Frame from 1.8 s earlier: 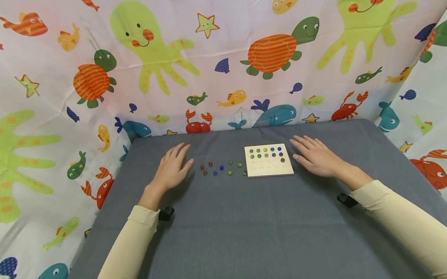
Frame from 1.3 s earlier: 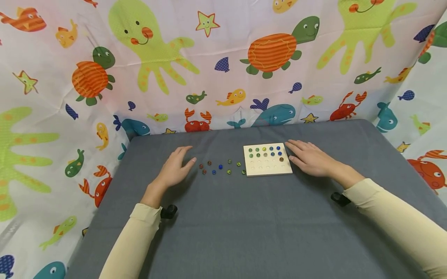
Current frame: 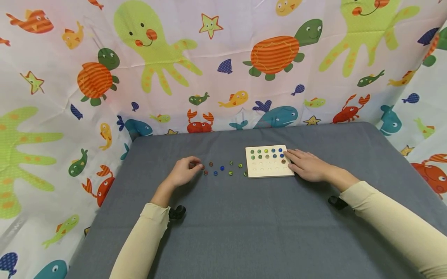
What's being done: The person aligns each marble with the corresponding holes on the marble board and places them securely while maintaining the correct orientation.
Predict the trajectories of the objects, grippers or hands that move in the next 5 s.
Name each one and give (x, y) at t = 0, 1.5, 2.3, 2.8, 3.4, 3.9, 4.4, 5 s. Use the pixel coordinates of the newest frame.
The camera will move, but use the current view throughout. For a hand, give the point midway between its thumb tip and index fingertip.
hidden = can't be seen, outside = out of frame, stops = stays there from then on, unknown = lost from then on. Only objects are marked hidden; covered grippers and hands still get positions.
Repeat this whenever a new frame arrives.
reddish-brown glass marble: (203, 167) (203, 166) (202, 165) (204, 163) (212, 162) (222, 161) (231, 161) (239, 161)
left hand: (204, 164) (207, 167) (204, 166) (206, 164) (214, 163) (224, 162) (232, 161) (241, 162)

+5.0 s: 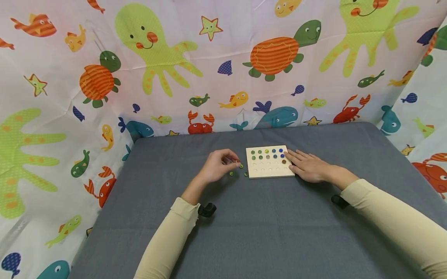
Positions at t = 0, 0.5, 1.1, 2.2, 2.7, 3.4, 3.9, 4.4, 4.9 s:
reddish-brown glass marble: (239, 161) (246, 163) (259, 164) (280, 168) (284, 168) stops
left hand: (241, 162) (248, 163) (262, 165) (281, 167) (286, 167) (287, 167) (277, 170) (259, 173) (230, 173)

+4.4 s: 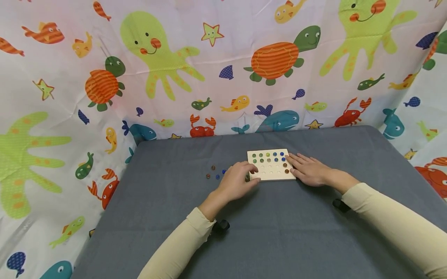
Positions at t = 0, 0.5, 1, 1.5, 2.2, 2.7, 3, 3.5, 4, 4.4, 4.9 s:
reddish-brown glass marble: (208, 177) (208, 177) (208, 177) (208, 177) (208, 176) (208, 176) (209, 176) (209, 175) (211, 172) (218, 170) (226, 169)
left hand: (260, 176) (231, 176) (218, 174) (213, 175) (211, 174) (212, 175) (212, 177) (212, 175) (215, 172) (221, 170) (229, 169)

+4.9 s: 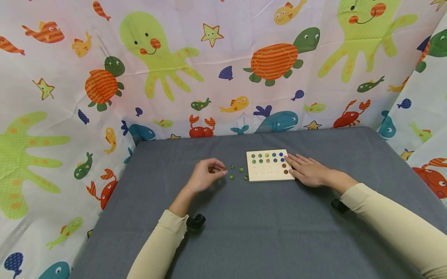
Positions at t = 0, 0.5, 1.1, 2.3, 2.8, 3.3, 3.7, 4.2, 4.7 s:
reddish-brown glass marble: (225, 169) (234, 167) (243, 166) (261, 166) (271, 167) (275, 166) stops
left hand: (228, 170) (237, 168) (245, 167) (263, 167) (273, 168) stops

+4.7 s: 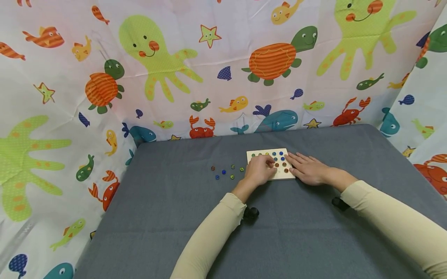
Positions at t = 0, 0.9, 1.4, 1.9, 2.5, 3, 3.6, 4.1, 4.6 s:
left hand: (275, 165) (257, 167) (233, 168) (217, 167) stops

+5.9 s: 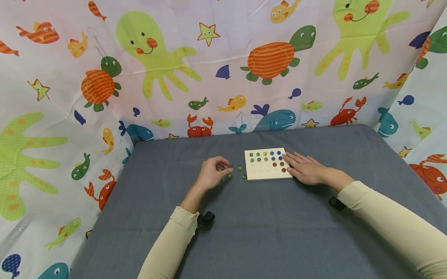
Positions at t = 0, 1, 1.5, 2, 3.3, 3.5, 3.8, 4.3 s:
reddish-brown glass marble: (230, 167) (249, 170) (261, 169) (269, 169) (276, 169) stops
left hand: (233, 168) (252, 170) (263, 169) (271, 169) (277, 169) (275, 169) (268, 168) (248, 168)

